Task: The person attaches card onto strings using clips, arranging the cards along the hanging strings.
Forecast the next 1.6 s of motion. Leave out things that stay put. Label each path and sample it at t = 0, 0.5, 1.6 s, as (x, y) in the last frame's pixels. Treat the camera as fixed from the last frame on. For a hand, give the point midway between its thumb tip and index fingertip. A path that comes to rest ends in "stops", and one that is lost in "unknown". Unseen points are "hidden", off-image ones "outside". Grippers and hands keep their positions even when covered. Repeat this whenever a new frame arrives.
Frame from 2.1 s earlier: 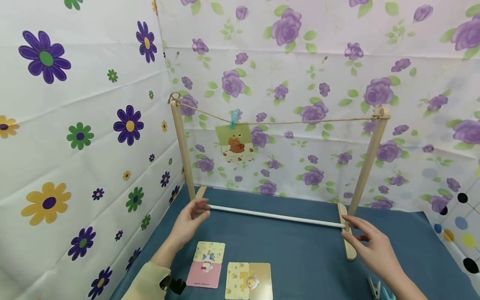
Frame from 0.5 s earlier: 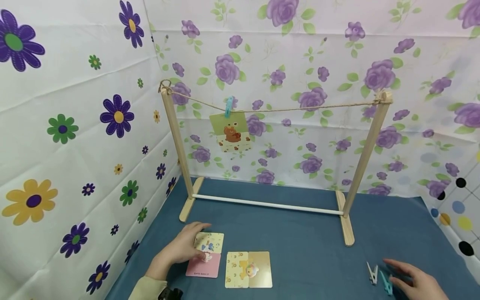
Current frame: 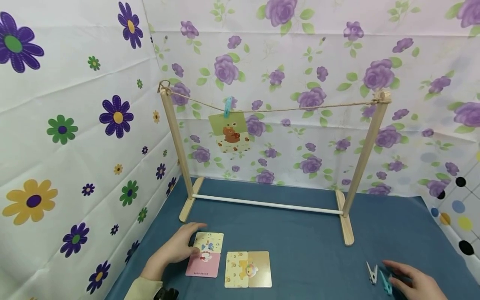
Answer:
left hand: (202, 235) (212, 242) (214, 251)

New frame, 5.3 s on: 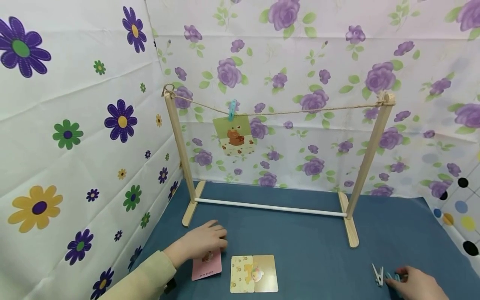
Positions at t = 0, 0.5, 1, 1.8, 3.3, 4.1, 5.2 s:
pink Hello Kitty card: (207, 260) (205, 256) (205, 248) (219, 232) (244, 231) (262, 231) (279, 167)
turquoise clothespin: hidden hidden (394, 265) (380, 261) (364, 250) (343, 220) (316, 142)
left hand: (216, 247) (211, 238) (206, 231) (210, 226) (231, 229) (249, 228) (264, 169)

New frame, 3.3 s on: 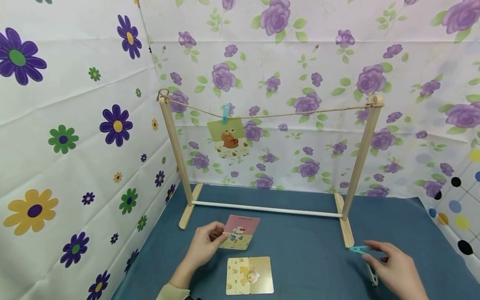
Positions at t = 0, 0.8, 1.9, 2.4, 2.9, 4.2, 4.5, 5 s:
pink Hello Kitty card: (239, 232) (257, 232) (273, 169) (267, 150) (269, 143) stops
turquoise clothespin: (359, 250) (336, 220) (308, 143) (298, 124) (289, 115) (283, 113) stops
left hand: (227, 231) (244, 229) (259, 171) (253, 154) (254, 146) stops
right hand: (356, 246) (337, 222) (311, 141) (303, 121) (293, 114) (285, 110) stops

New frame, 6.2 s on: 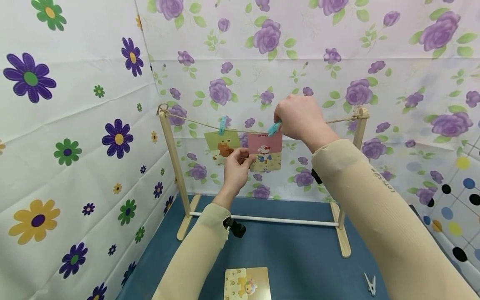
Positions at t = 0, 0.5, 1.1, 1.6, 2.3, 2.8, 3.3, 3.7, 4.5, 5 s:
left hand: (251, 153) (250, 156) (250, 156) (250, 155) (249, 154) (245, 154) (242, 163) (243, 171) (249, 206) (245, 226)
right hand: (277, 124) (273, 128) (269, 128) (269, 130) (269, 131) (265, 124) (283, 139) (284, 146) (295, 199) (297, 224)

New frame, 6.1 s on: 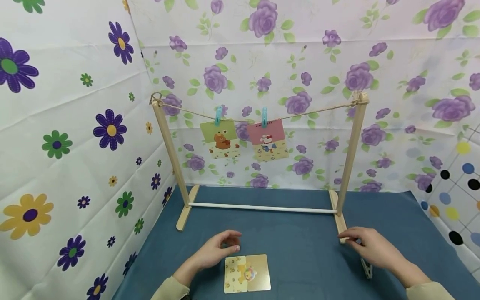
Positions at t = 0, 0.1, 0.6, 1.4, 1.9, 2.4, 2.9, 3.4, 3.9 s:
left hand: (238, 238) (239, 241) (243, 251) (248, 264) (248, 270) (247, 271) (245, 269) stops
right hand: (336, 237) (338, 241) (352, 246) (357, 258) stops

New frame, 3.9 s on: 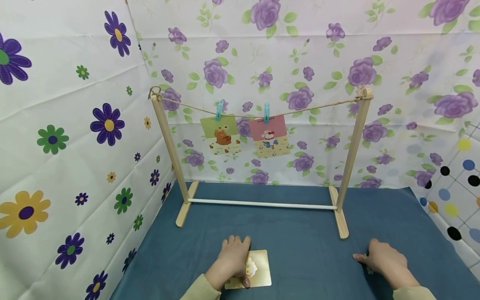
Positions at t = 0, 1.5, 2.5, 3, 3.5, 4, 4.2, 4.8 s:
yellow cartoon card: (249, 269) (247, 262) (245, 260) (245, 258) (247, 259) (251, 258) (253, 258) (254, 255)
white clothespin: (369, 269) (369, 269) (369, 269) (369, 269) (369, 269) (369, 266) (369, 265) (362, 256)
left hand: (246, 263) (245, 258) (237, 247) (234, 243) (234, 247) (238, 249) stops
right hand: (356, 255) (357, 256) (357, 256) (357, 255) (358, 255) (360, 255) (360, 254) (350, 247)

